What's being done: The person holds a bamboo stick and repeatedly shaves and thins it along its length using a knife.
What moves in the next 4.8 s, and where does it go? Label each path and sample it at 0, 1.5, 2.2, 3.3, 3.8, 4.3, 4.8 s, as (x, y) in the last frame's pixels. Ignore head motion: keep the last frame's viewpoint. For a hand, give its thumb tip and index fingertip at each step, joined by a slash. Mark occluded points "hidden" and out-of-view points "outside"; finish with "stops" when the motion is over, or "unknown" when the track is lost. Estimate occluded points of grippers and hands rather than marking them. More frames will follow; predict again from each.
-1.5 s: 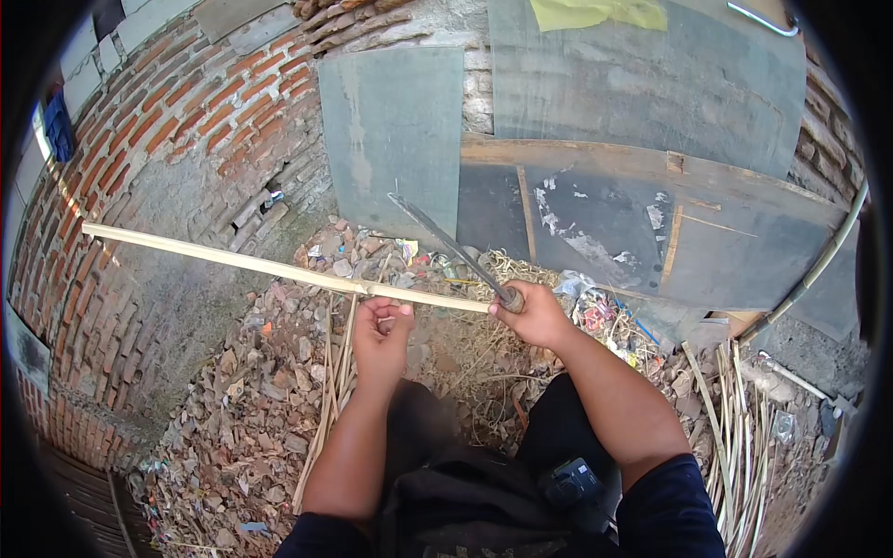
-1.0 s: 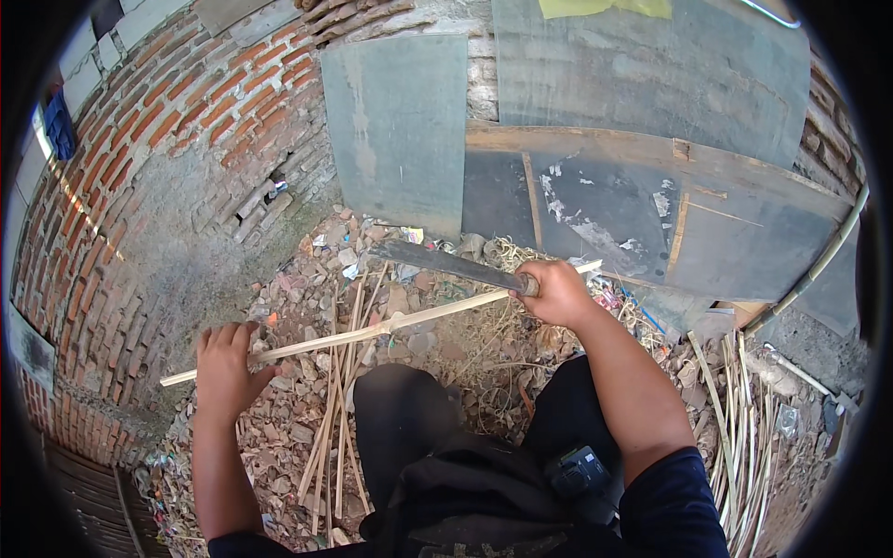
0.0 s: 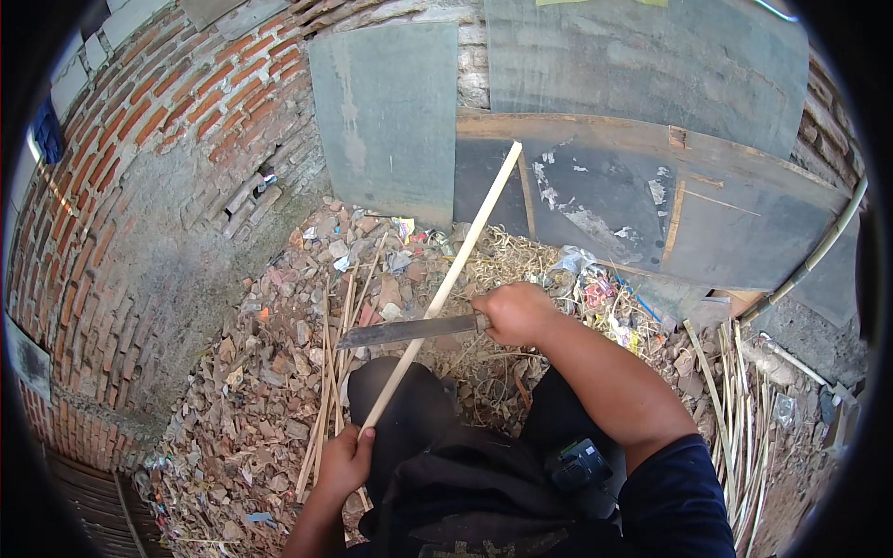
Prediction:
pale bamboo strip: (444, 290) (455, 263) (448, 253) (448, 305) (455, 284) stops
long steel knife: (416, 329) (425, 291) (414, 283) (431, 318) (433, 296) (431, 292) (429, 290)
left hand: (372, 429)/(362, 444) (382, 404)/(376, 411) (377, 403)/(373, 408) (356, 439)/(343, 451) (371, 426)/(362, 445) stops
right hand: (496, 327)/(489, 316) (503, 307)/(496, 294) (495, 305)/(491, 293) (509, 315)/(500, 306) (512, 308)/(504, 297) stops

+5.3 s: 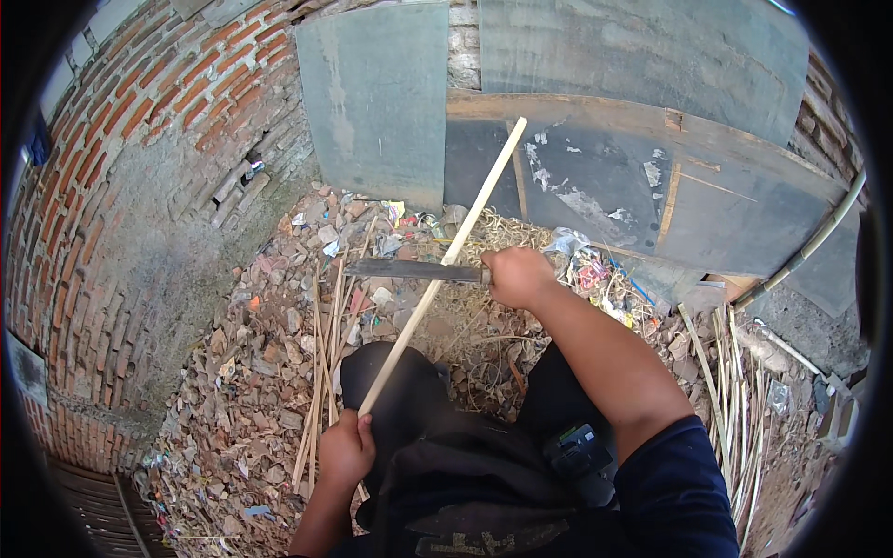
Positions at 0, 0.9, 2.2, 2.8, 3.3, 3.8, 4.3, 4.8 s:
pale bamboo strip: (448, 259) (451, 263) (453, 262) (454, 265) (453, 251) (451, 260) (454, 259) (466, 265)
long steel knife: (419, 271) (423, 280) (422, 277) (427, 277) (429, 252) (434, 253) (416, 320) (447, 254)
left hand: (366, 417)/(357, 428) (349, 421)/(337, 435) (365, 424)/(354, 432) stops

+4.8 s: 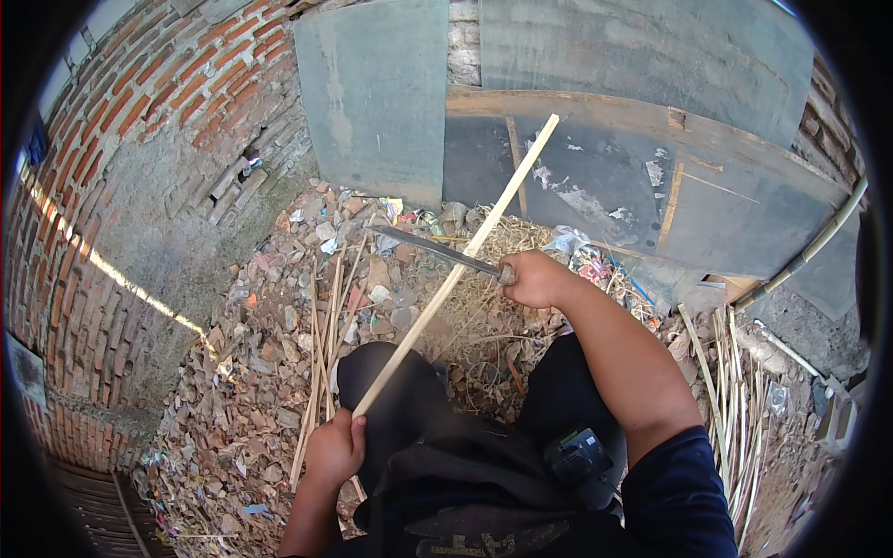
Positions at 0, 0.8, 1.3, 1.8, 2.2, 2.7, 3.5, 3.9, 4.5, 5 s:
pale bamboo strip: (463, 262) (462, 257) (455, 252) (451, 251) (458, 260) (457, 260) (448, 280) (447, 265) (453, 266) (458, 263)
long steel knife: (444, 251) (440, 245) (442, 242) (408, 317) (442, 240) (436, 241) (418, 310) (431, 250) (415, 298) (421, 287)
left hand: (360, 418)/(349, 427) (360, 414)/(349, 424) (362, 414)/(351, 424) (359, 417)/(348, 427) (359, 414)/(347, 422) (361, 409)/(351, 420) (360, 440)/(348, 455) (364, 433)/(351, 442) stops
right hand: (504, 289)/(502, 273) (502, 298)/(498, 286) (507, 281)/(507, 268) (497, 305)/(486, 291) (500, 289)/(501, 277) (503, 270)/(503, 257) (499, 310)/(490, 295) (500, 283)/(503, 272) (499, 294)/(494, 284) (498, 303)/(493, 288)

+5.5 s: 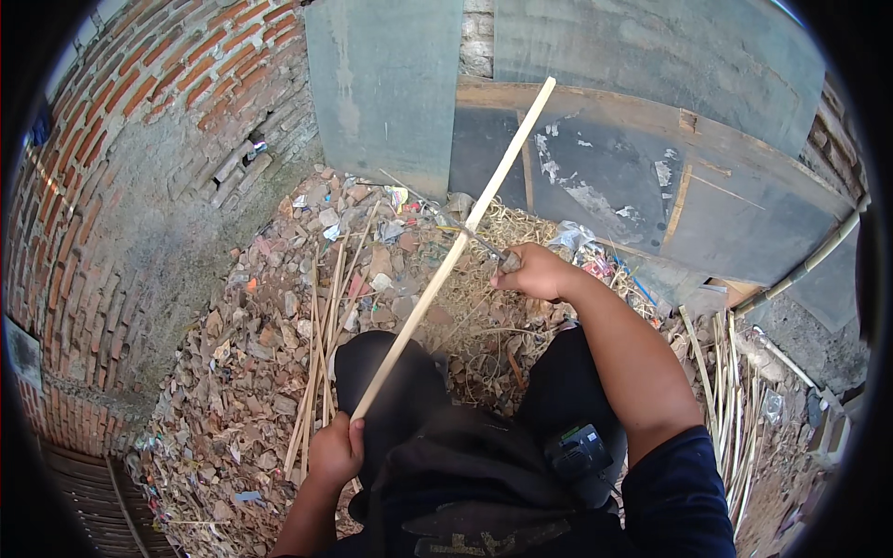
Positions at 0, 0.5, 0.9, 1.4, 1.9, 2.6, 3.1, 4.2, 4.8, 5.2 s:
pale bamboo strip: (459, 246) (457, 250) (463, 246) (469, 250) (454, 264) (457, 257) (468, 257) (470, 261) (470, 248) (479, 243)
long steel knife: (452, 222) (450, 221) (443, 238) (465, 222) (418, 312) (447, 222) (444, 245) (472, 223) (452, 228) (494, 178)
left hand: (360, 419)/(350, 430) (362, 419)/(350, 427) (359, 416)/(349, 429) (363, 417)/(351, 426) (355, 441)/(343, 448) (362, 437)/(349, 443) stops
right hand: (496, 282)/(506, 265) (513, 271)/(515, 256) (508, 280)/(510, 263) (521, 269)/(523, 258) (510, 295)/(503, 284) (503, 302)/(503, 289) (510, 283)/(514, 269) (516, 262)/(524, 253) (526, 256)/(524, 245) (526, 247)/(536, 230)

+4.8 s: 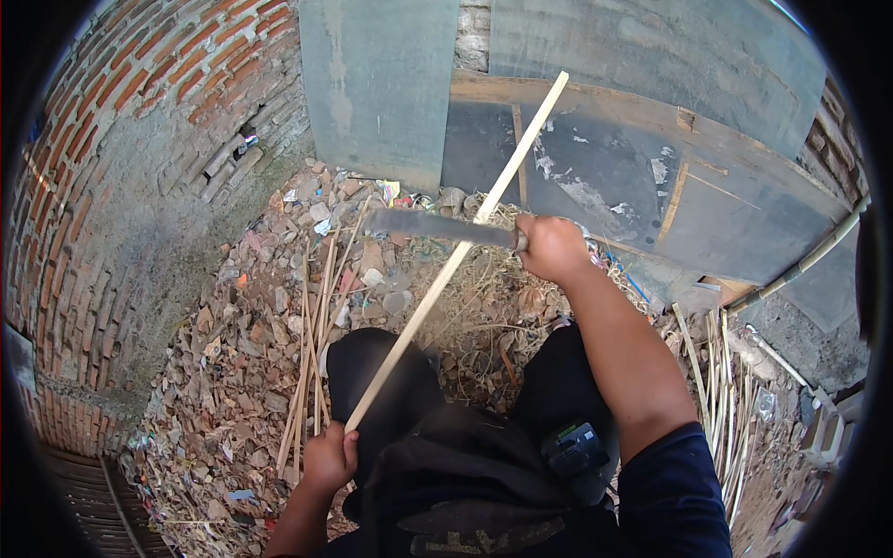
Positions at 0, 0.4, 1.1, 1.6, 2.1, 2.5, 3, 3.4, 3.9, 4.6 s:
pale bamboo strip: (463, 247) (472, 243) (455, 259) (458, 253) (462, 255) (464, 261) (448, 279) (456, 274) (453, 271) (435, 278)
long steel knife: (445, 227) (489, 177) (423, 293) (427, 260) (460, 211) (480, 199) (462, 228) (456, 230) (468, 212) (446, 230)
left hand: (353, 434)/(342, 440) (354, 435)/(343, 440) (352, 440)/(342, 451) (355, 438)/(343, 447) (355, 438)/(341, 447) (352, 433)/(340, 444) (337, 465)/(330, 478) (334, 457)/(324, 447) (337, 450)/(330, 463) (313, 466)/(307, 477)
right hand: (520, 256)/(518, 245) (520, 246)/(530, 230) (514, 294)/(507, 278) (506, 283)/(504, 265) (516, 264)/(520, 248) (526, 256)/(527, 241) (530, 261)/(526, 246) (528, 264)/(527, 243) (528, 255)/(530, 240) (523, 267)/(518, 251)

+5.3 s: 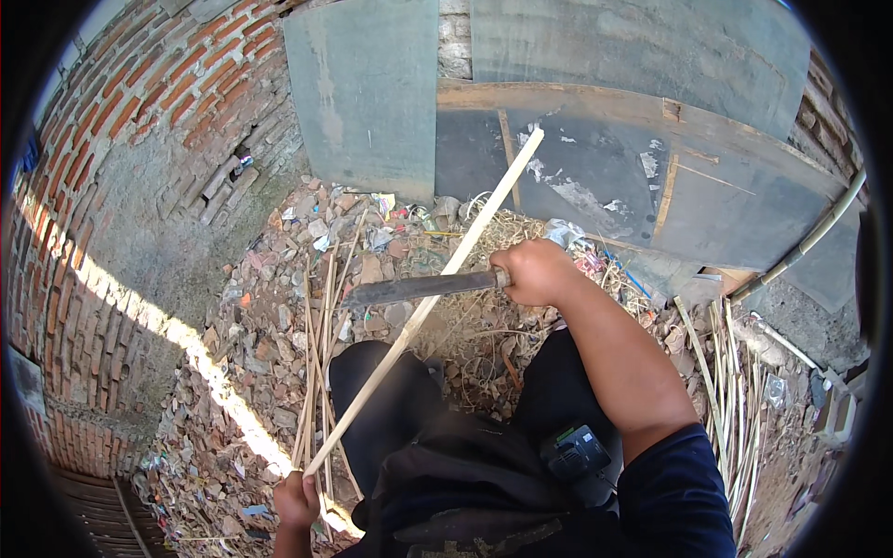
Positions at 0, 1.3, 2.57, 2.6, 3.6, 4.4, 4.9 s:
pale bamboo strip: (433, 296) (425, 299) (440, 286) (445, 289) (451, 283) (455, 293) (447, 306)
long steel knife: (426, 286) (471, 198) (418, 290) (429, 270) (437, 251) (503, 178) (499, 183)
left hand: (308, 477)/(305, 482) (295, 467)/(294, 477) (341, 452)/(328, 460) (341, 451)/(328, 458) (345, 449)/(330, 454) (341, 446)/(328, 452) (325, 466)/(313, 479)
right hand: (513, 279)/(510, 268) (519, 253)/(525, 244) (505, 301)/(498, 288) (512, 294)/(505, 282) (513, 280)/(513, 268) (543, 246)/(547, 236) (541, 246)/(544, 235)

